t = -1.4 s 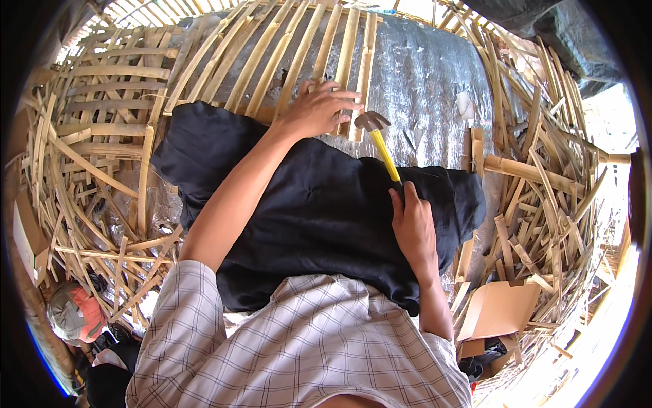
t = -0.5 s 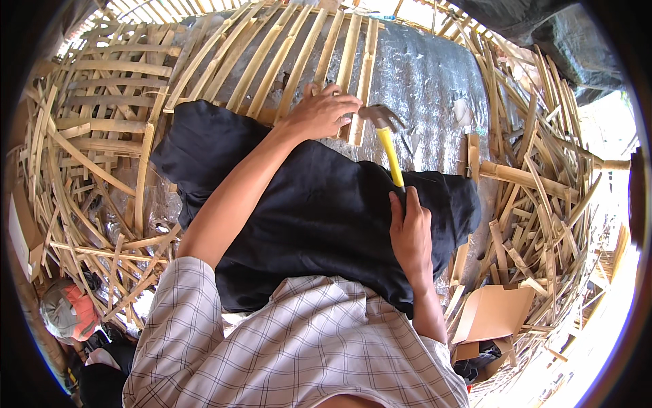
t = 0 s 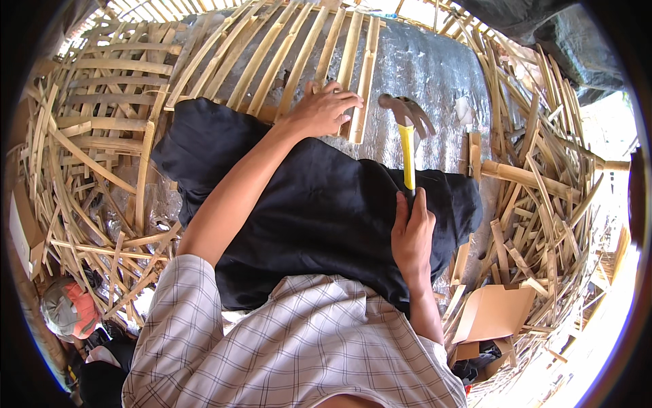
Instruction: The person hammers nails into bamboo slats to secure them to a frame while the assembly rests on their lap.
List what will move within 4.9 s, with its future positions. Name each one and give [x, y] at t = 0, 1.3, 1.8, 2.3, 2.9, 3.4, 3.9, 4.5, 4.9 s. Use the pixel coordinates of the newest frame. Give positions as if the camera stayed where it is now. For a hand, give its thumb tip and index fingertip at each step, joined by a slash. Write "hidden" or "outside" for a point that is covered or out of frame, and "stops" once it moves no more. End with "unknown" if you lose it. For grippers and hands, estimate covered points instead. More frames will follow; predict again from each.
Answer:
claw hammer with yellow handle: [407, 153] [403, 156] [401, 158] [400, 157] [393, 158] [409, 149] [407, 150] [368, 160] [415, 166]
left hand: [343, 117]/[357, 104] [354, 137]/[356, 106] [347, 133]/[352, 107] [346, 133]/[351, 106] [349, 130]/[352, 105] [350, 116]/[356, 107] [349, 111]/[355, 105] stops
right hand: [398, 193]/[408, 201] [397, 199]/[411, 189] [394, 200]/[408, 191] [393, 201]/[407, 192] [391, 200]/[403, 194] [401, 192]/[411, 196] [384, 195]/[398, 187] [371, 199]/[383, 192] [382, 201]/[392, 199]

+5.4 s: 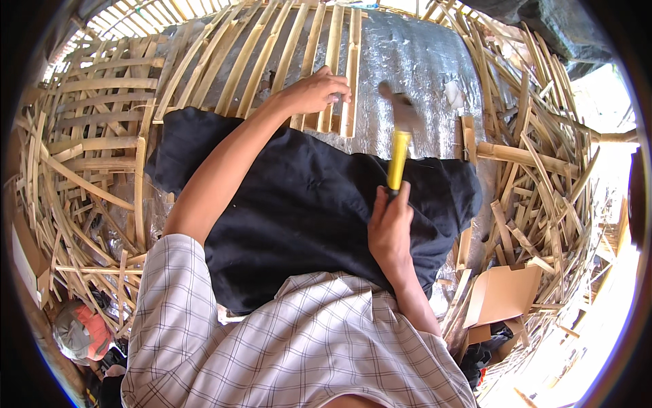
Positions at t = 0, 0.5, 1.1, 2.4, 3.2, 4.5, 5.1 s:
claw hammer with yellow handle: [398, 153] [427, 152] [373, 154] [402, 123] [401, 113] [406, 99] [398, 112]
bamboo slat panel: [267, 60] [268, 60] [266, 62] [267, 61] [272, 55] [322, 30] [332, 42]
left hand: [335, 102]/[344, 102] [335, 101]/[344, 103] [335, 102]/[343, 102] [307, 81]/[303, 61] [297, 95]/[296, 57] [321, 54]/[337, 26] [339, 74]/[350, 44]
right hand: [377, 191]/[389, 193] [391, 186]/[400, 189] [378, 188]/[387, 188] [393, 158]/[395, 175] [392, 138]/[396, 150] [375, 127]/[391, 138] [359, 138]/[374, 140]

